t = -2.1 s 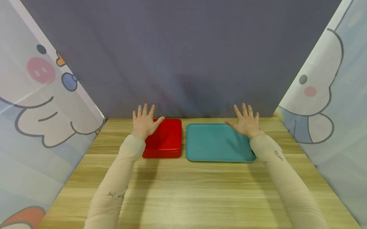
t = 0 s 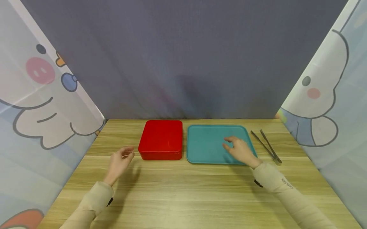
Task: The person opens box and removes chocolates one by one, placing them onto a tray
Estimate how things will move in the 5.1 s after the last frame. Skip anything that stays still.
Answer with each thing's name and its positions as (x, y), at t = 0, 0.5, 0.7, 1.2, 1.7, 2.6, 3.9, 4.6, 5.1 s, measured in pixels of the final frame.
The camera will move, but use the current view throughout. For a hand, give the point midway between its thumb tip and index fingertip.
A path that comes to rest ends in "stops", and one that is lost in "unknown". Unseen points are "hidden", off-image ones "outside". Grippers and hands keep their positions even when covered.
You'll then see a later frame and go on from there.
left hand: (129, 152) (135, 151) (137, 151) (140, 151) stops
right hand: (224, 144) (222, 146) (221, 146) (213, 140) (199, 136) (184, 139) (180, 138) stops

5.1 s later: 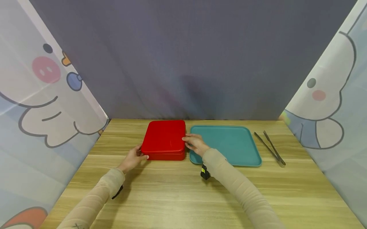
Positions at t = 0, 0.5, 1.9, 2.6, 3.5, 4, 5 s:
left hand: (144, 152) (143, 151) (143, 137) (142, 136) (142, 132) (143, 131) (145, 136)
right hand: (183, 138) (182, 138) (182, 138) (182, 137) (184, 134) (187, 132) (193, 135)

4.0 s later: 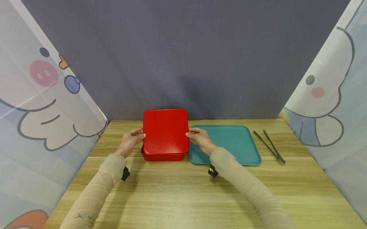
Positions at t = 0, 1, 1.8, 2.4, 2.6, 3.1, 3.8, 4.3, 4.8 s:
red square box lid: (166, 131) (167, 131) (163, 156) (158, 173) (158, 177) (159, 183) (158, 183) (160, 185) (159, 186)
left hand: (141, 132) (143, 137) (136, 157) (131, 173) (130, 178) (132, 185) (134, 185) stops
right hand: (186, 132) (191, 135) (186, 157) (182, 175) (182, 182) (182, 188) stops

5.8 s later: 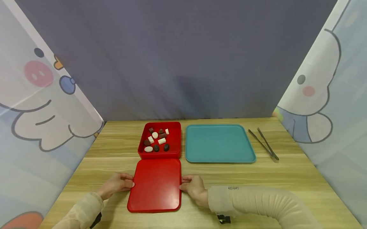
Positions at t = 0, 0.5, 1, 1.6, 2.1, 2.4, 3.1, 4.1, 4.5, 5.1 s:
left hand: (131, 187) (131, 188) (131, 187) (129, 182) (127, 161) (132, 145) (138, 144) stops
right hand: (179, 188) (179, 187) (180, 187) (182, 184) (188, 173) (195, 168) (214, 163) (263, 147) (275, 148) (272, 149)

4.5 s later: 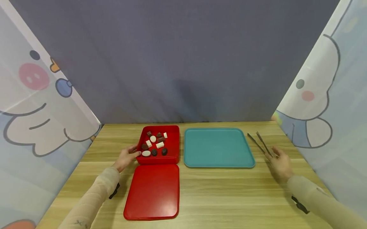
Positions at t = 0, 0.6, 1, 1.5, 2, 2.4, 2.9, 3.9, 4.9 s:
metal tongs: (263, 148) (263, 147) (263, 146) (264, 145) (264, 143) (264, 142) (262, 136) (235, 129) (199, 131)
right hand: (274, 152) (271, 153) (270, 153) (271, 153) (273, 152) (273, 151) (271, 144) (242, 135) (206, 136)

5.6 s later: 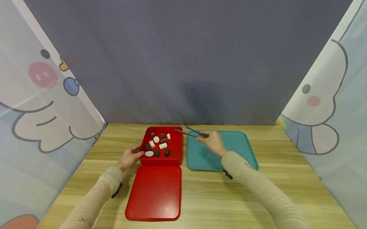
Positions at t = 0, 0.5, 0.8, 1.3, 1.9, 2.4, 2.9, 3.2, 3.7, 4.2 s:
metal tongs: (192, 132) (183, 135) (181, 135) (178, 137) (177, 136) (177, 136) (176, 136) (175, 136) (176, 136) (178, 134)
right hand: (197, 137) (188, 141) (183, 141) (181, 140) (180, 139) (179, 139) (179, 139) (179, 139) (180, 140) (184, 139)

